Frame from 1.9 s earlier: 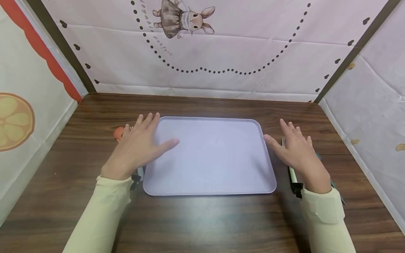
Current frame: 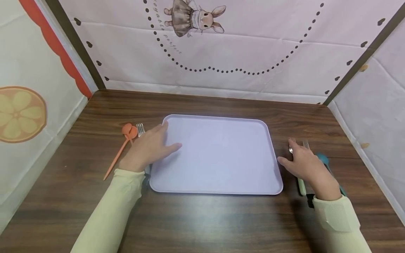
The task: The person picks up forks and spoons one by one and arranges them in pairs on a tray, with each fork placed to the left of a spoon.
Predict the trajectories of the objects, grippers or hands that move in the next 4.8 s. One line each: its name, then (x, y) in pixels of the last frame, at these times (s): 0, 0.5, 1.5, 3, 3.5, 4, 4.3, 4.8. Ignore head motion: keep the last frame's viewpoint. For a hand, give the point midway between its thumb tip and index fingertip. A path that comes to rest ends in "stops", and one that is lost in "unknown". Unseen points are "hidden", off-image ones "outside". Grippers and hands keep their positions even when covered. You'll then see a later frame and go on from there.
metal fork with pale green handle: (297, 168) (297, 168) (297, 168) (295, 162) (292, 158) (287, 157) (284, 159) (278, 158)
left hand: (165, 132) (162, 131) (155, 139) (152, 141) (152, 139) (152, 139) (151, 140) (151, 142)
right hand: (275, 149) (281, 154) (284, 163) (284, 163) (281, 157) (276, 156) (273, 156) (267, 154)

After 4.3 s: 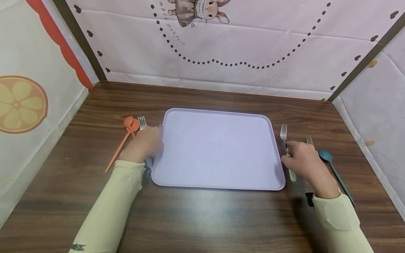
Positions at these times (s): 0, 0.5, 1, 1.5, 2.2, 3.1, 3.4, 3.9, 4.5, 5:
metal fork with pale green handle: (288, 153) (282, 152) (277, 152) (273, 152) (264, 153) (259, 151) (258, 150) stops
right hand: (277, 150) (271, 148) (266, 150) (261, 151) (254, 150) (249, 152) (252, 162) (250, 166) (249, 163) (254, 163)

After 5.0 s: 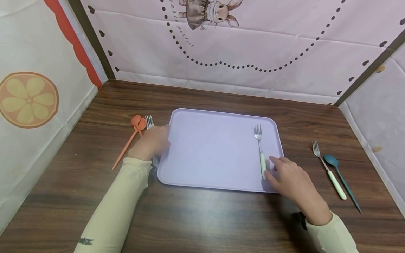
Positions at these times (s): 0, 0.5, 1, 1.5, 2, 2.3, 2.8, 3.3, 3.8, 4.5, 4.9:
right hand: (259, 165) (265, 165) (270, 165) (274, 166) (277, 166) (280, 166) (283, 166) (286, 165) (290, 166) (295, 166) (300, 168)

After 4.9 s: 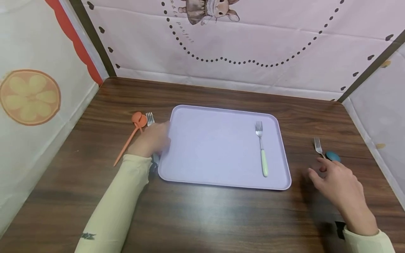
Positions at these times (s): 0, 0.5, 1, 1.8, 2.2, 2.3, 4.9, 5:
right hand: (301, 165) (308, 165) (316, 165) (323, 167) stops

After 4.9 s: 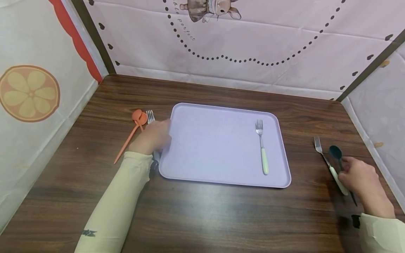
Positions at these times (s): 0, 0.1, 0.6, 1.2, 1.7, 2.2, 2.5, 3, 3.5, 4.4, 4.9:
dark teal spoon: hidden (345, 174) (339, 171) (333, 167) (328, 165) (326, 164) (325, 163) (321, 161) (317, 158) (306, 156) (296, 157)

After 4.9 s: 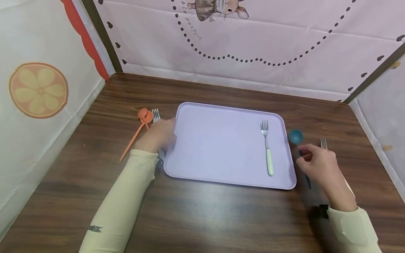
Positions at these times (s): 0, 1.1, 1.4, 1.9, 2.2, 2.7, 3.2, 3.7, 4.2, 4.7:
dark teal spoon: (302, 159) (289, 156) (285, 154) (282, 154) (282, 153) (281, 152) stops
right hand: (290, 152) (278, 146) (275, 145) (273, 156) (273, 154) (271, 151) (272, 152) (278, 151) (284, 152) (287, 154)

